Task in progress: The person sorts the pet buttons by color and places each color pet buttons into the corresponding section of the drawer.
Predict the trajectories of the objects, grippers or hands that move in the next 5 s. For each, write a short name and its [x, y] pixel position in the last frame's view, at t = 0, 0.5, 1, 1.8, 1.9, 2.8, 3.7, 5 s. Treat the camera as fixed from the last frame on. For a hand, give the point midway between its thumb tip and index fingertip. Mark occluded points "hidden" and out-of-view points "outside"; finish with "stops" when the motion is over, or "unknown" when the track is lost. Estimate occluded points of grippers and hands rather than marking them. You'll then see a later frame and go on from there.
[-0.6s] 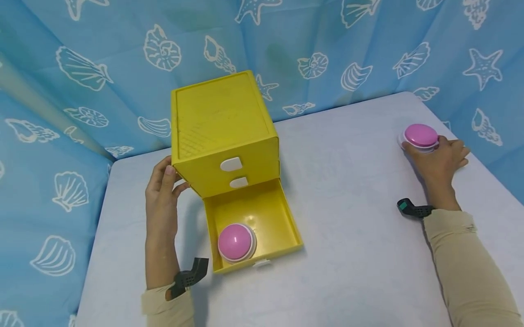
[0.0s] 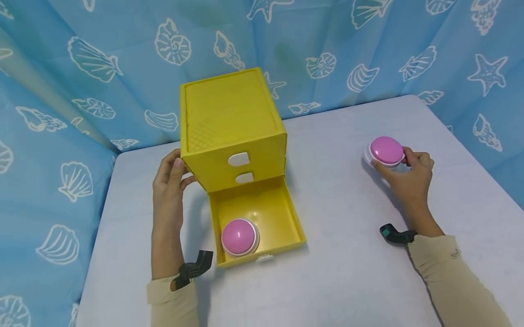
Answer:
pink pet button with white base: [386, 152] [340, 178] [302, 196] [274, 221] stops
yellow plastic drawer with white handle: [257, 224] [257, 224] [257, 224] [257, 224] [257, 224] [255, 218] [252, 203] [249, 193]
right hand: [386, 154] [344, 180] [309, 199] [285, 216] [284, 224] [271, 249] [266, 228] [261, 204]

